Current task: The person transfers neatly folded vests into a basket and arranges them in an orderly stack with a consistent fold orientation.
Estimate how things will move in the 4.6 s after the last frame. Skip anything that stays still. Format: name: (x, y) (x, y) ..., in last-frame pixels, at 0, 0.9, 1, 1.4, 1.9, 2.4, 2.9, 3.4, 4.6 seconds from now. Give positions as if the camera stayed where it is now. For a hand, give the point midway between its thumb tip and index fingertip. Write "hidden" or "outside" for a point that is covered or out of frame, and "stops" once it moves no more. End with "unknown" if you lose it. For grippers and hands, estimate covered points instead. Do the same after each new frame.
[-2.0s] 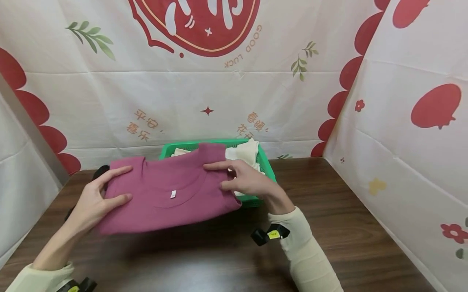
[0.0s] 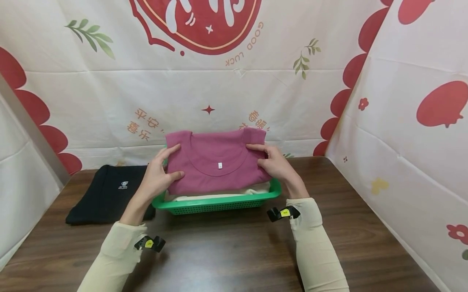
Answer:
left hand: (190, 158) (192, 163) (193, 163) (193, 164) (193, 165) (193, 166) stops
right hand: (260, 154) (257, 157) (257, 157) (257, 158) (256, 160) (255, 161) (254, 162) (253, 162) (252, 166)

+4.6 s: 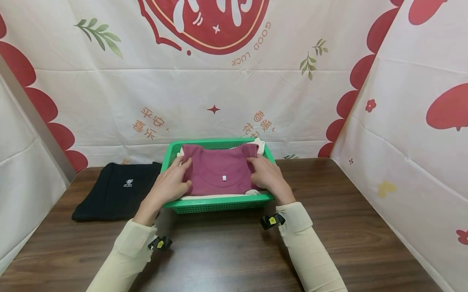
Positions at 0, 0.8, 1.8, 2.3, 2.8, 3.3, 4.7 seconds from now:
left hand: (198, 169) (197, 170) (200, 170) (200, 172) (201, 172) (201, 170) (144, 166)
right hand: (256, 166) (259, 167) (262, 170) (261, 171) (261, 176) (254, 168) (209, 167)

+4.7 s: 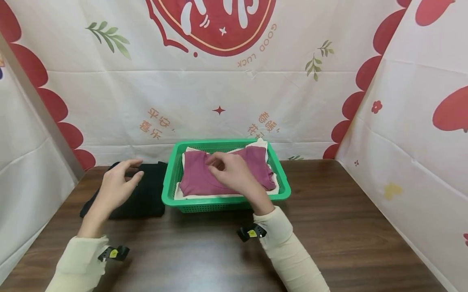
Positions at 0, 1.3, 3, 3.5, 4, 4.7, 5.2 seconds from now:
folded black vest: (138, 192) (138, 192) (120, 204) (119, 209) (118, 213) (117, 216) (109, 202)
left hand: (151, 166) (117, 177) (115, 196) unknown
right hand: (214, 167) (130, 211) (158, 202) (154, 205) (147, 211) (146, 211) (136, 200)

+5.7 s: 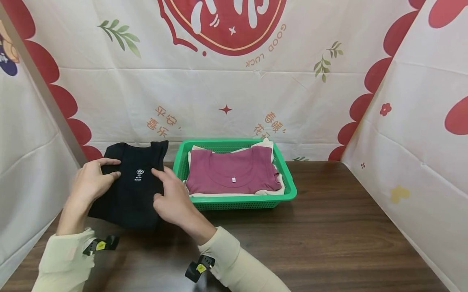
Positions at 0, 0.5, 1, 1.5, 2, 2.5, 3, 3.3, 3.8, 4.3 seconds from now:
folded black vest: (132, 187) (143, 178) (157, 174) (173, 172) (193, 168) (209, 164) (222, 163) (227, 161) stops
left hand: (125, 167) (132, 159) (147, 160) (162, 160) (182, 159) (195, 157) (207, 157) (213, 157) (216, 160) (217, 164)
right hand: (162, 179) (171, 172) (187, 166) (205, 166) (226, 161) (241, 158) (253, 156) (258, 156) (261, 158) (261, 159)

